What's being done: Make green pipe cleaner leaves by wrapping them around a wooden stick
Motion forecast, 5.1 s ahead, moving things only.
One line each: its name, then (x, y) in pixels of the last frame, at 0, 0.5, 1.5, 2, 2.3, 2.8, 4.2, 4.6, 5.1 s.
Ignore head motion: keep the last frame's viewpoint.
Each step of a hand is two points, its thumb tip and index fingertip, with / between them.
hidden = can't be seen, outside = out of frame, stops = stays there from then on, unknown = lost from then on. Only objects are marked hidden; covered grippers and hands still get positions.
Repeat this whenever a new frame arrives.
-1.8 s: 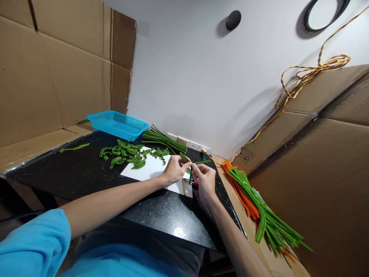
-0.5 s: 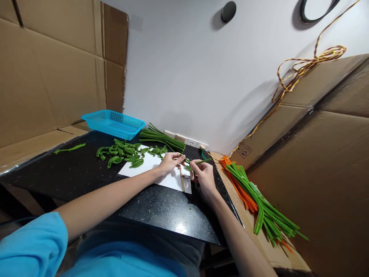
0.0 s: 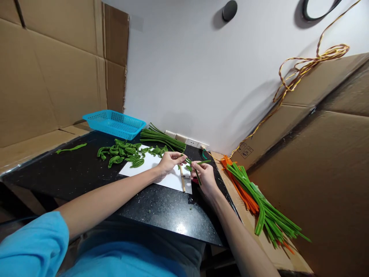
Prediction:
green pipe cleaner leaf: (193, 164) (193, 165) (192, 162) (188, 162) (186, 162) (187, 164) (194, 166) (191, 164) (191, 164)
left hand: (189, 157)/(187, 158) (189, 159)/(185, 156) (191, 162)/(188, 162) (189, 159)/(185, 160) (188, 155)/(183, 158) (190, 159)/(186, 165) (190, 165)/(188, 163) (193, 165)/(189, 165) (193, 167)/(190, 169)
right hand: (192, 163)/(192, 165) (192, 164)/(195, 167) (194, 162)/(191, 166) (192, 163)/(190, 166) (192, 162)/(190, 167) (190, 165)/(189, 166) (199, 159)/(200, 170) (193, 163)/(193, 170) (190, 164)/(192, 171)

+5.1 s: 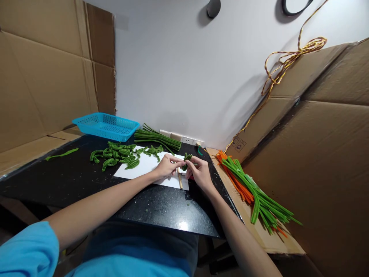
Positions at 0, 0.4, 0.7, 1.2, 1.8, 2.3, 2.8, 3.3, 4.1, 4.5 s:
left hand: (188, 163)/(185, 166) (187, 167)/(185, 173) (188, 168)/(185, 177) (186, 160)/(183, 163) (188, 166)/(184, 166) (188, 165)/(184, 165) (187, 163)/(183, 162) (187, 160)/(184, 160) (187, 162)/(184, 166) (187, 166)/(184, 167)
right hand: (185, 160)/(188, 167) (185, 162)/(187, 169) (184, 163)/(188, 171) (189, 158)/(189, 163) (184, 163)/(186, 164) (186, 161)/(186, 163) (185, 161)/(185, 162) (188, 160)/(190, 159) (185, 163)/(184, 161) (184, 163)/(184, 158)

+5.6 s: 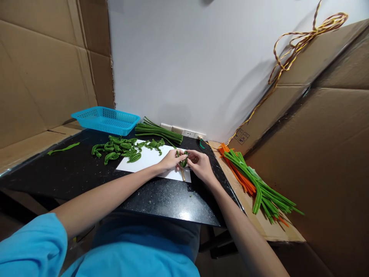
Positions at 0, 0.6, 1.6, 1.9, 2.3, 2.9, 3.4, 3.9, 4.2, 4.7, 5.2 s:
left hand: (190, 156)/(186, 158) (188, 159)/(185, 159) (190, 156)/(186, 158) (190, 158)/(188, 155) (191, 161)/(188, 160) (190, 162)/(186, 159) (190, 161)/(186, 158) (189, 155)/(187, 155) (187, 151)/(180, 149) (188, 155)/(190, 156) (191, 157)/(191, 160)
right hand: (187, 159)/(184, 153) (186, 160)/(184, 158) (186, 155)/(186, 154) (191, 152)/(191, 153) (191, 152)/(192, 153) (190, 153)/(189, 154) (187, 156)/(187, 157) (190, 153)/(189, 152) stops

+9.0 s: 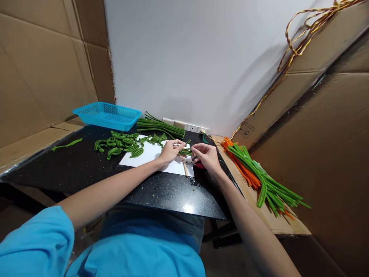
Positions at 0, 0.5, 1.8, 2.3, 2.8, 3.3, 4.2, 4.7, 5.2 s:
left hand: (189, 143)/(187, 146) (191, 151)/(190, 148) (190, 152)/(187, 147) (190, 148)/(188, 142) (190, 154)/(191, 146) (188, 150)/(189, 151) (185, 146)/(184, 143) (187, 146)/(190, 148) (195, 149)/(191, 154)

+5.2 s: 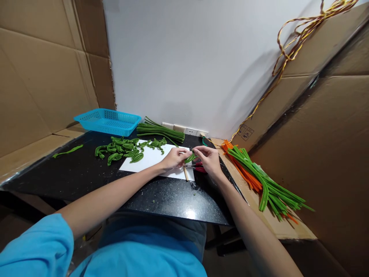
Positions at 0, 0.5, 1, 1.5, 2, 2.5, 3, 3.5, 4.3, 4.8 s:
left hand: (194, 153)/(191, 158) (193, 152)/(191, 156) (192, 152)/(189, 154) (195, 154)/(190, 155) (193, 154)/(190, 155) (194, 153)/(189, 154) (194, 155)/(192, 149) (189, 152)/(191, 149) (188, 156)/(188, 156) (190, 158)/(191, 149)
right hand: (193, 150)/(193, 151) (193, 150)/(192, 151) (191, 152)/(191, 154) (192, 151)/(192, 155) (190, 152)/(193, 159) (190, 152)/(191, 159) (193, 149)/(194, 157) (195, 148)/(197, 156) (193, 151)/(194, 159) (192, 151)/(194, 158)

